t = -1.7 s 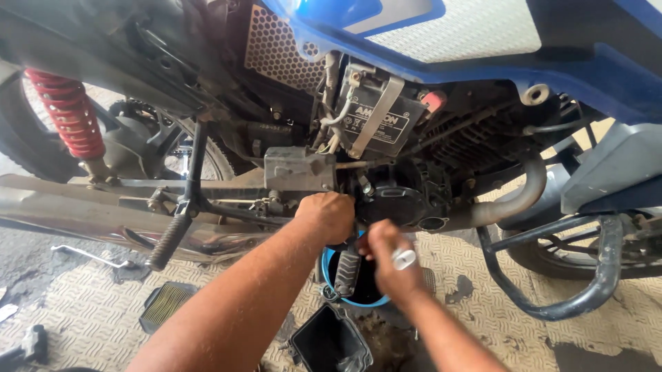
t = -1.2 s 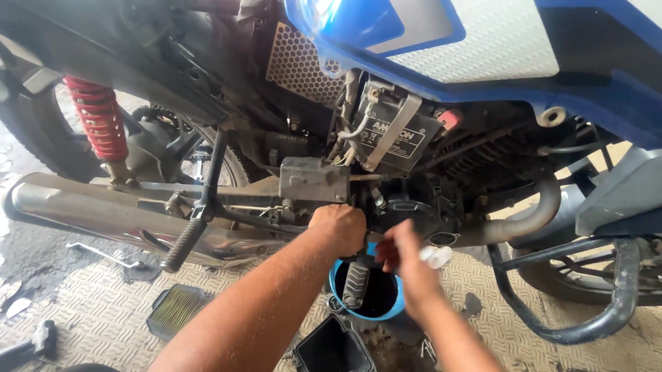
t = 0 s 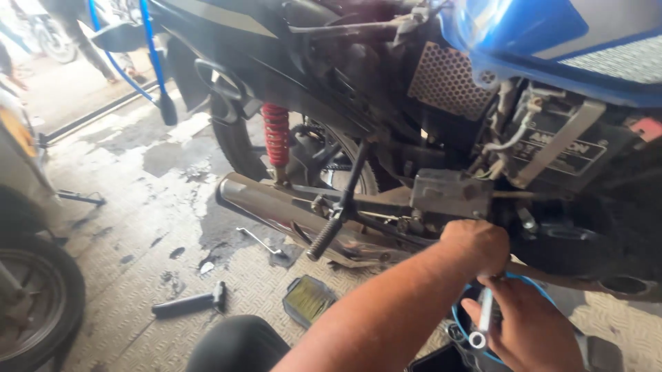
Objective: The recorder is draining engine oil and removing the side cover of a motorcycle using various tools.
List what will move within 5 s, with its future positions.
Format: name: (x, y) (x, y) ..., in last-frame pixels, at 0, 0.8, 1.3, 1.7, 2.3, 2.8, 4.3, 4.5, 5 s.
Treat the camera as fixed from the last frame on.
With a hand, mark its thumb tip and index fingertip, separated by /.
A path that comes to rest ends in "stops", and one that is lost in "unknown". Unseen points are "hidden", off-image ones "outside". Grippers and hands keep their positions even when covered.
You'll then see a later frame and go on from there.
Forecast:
silver ring spanner: (484, 313) (552, 303) (561, 301) (598, 289) outside outside outside outside outside
left hand: (493, 270)/(490, 259) (502, 266)/(495, 260) (509, 268)/(495, 264) (501, 256)/(497, 256) (499, 258)/(494, 262) (497, 255)/(495, 256) (496, 251)/(492, 253) (501, 252)/(499, 253) (502, 253)/(500, 256)
right hand: (468, 310)/(484, 276) (539, 279)/(528, 279) (538, 276)/(527, 280) (610, 270)/(587, 287) (628, 330)/(621, 349) (602, 333)/(607, 352) outside outside outside

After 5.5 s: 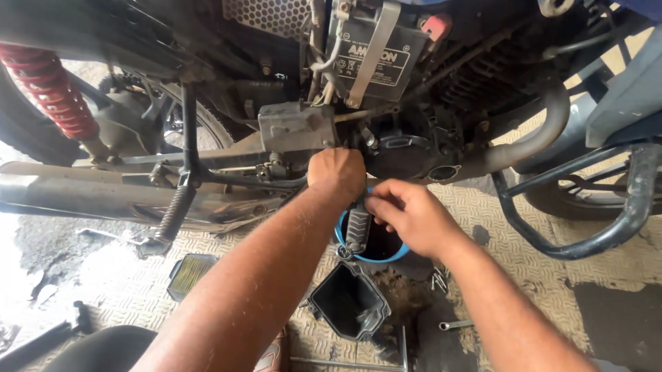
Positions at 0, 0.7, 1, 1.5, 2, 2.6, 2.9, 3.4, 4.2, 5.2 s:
left hand: (352, 172)/(352, 174) (352, 174)/(351, 176) (350, 172)/(351, 175) (347, 175)/(348, 175) (354, 181)/(349, 178) (351, 180)/(349, 180) (353, 189)/(348, 183) (351, 186)/(349, 182) (352, 183)/(348, 181) (215, 132)/(241, 144)
right hand: (369, 207)/(368, 207) (366, 206)/(371, 186) (366, 206)/(373, 194) (364, 212)/(371, 200) (366, 196)/(364, 191) (354, 195)/(354, 187) (347, 194)/(347, 190) (347, 195)/(347, 190) (350, 197)/(347, 196) (353, 184)/(342, 191)

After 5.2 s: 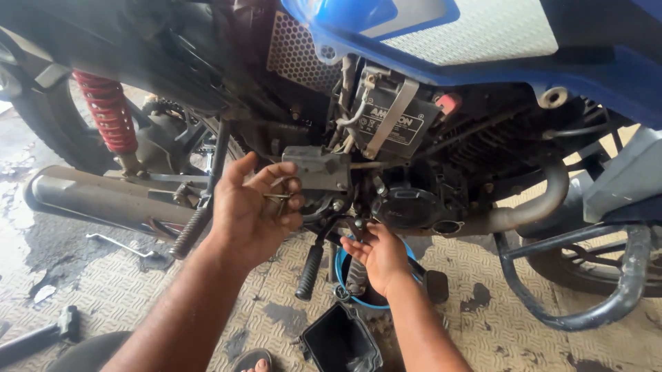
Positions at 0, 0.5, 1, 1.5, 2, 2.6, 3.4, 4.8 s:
black curved kick-start lever: (320, 243) (330, 242) (355, 249) (362, 252) (341, 256) (341, 252) (346, 240) (343, 241)
left hand: (264, 165)/(285, 179) (342, 213)/(334, 240) (360, 221)/(363, 240) (370, 224)/(365, 243) (362, 231)/(362, 246) (362, 236)/(358, 253) (351, 243)/(354, 262) (344, 257)/(343, 280)
right hand: (373, 225)/(361, 230) (377, 222)/(372, 222) (365, 230)/(366, 227) (368, 234)/(366, 230) (367, 237)/(366, 228) (371, 235)/(371, 226) (374, 234)/(376, 221) (375, 239)/(377, 230)

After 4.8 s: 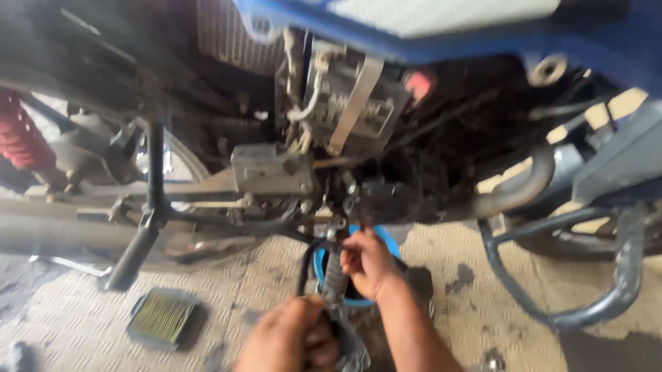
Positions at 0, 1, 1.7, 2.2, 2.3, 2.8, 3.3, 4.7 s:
black curved kick-start lever: (307, 258) (254, 337) outside (270, 334) stops
small steel bolt: hidden hidden hidden hidden hidden outside (428, 318) hidden
left hand: (306, 284)/(306, 312) (175, 336)/outside (273, 370)/outside outside outside outside outside outside
right hand: (347, 243)/(349, 232) outside outside (280, 368)/outside (283, 361)/outside outside (427, 327)/(425, 323) outside

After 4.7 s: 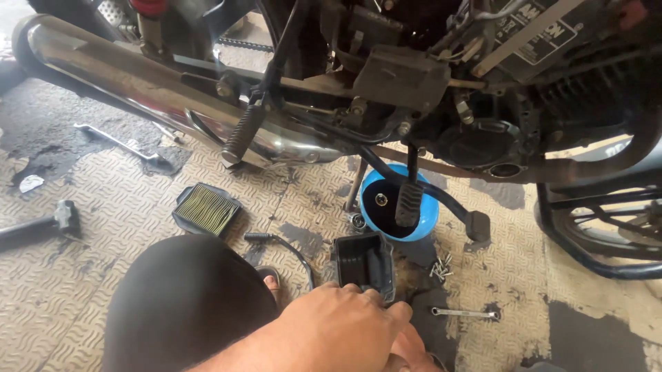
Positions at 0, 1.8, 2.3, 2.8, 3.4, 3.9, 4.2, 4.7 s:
T-handle socket wrench: hidden (423, 218) (416, 227) (430, 253) (442, 248) (429, 234) (424, 226) (423, 238)
right hand: (347, 350)/(347, 331) (431, 244)/(425, 217) (423, 254)/(413, 228) (443, 275)/(433, 250) (447, 270)/(441, 242) (398, 272)/(384, 261) (382, 285)/(365, 288) (431, 259)/(431, 285)

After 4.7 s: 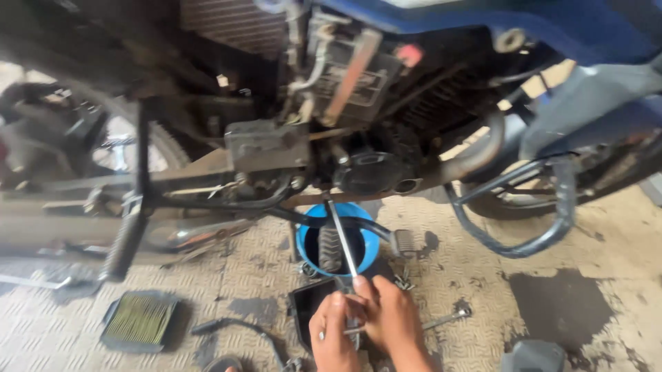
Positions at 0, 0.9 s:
left hand: (341, 297)/(358, 307) (366, 276)/(371, 292)
right hand: (357, 277)/(368, 299) (368, 289)/(377, 283)

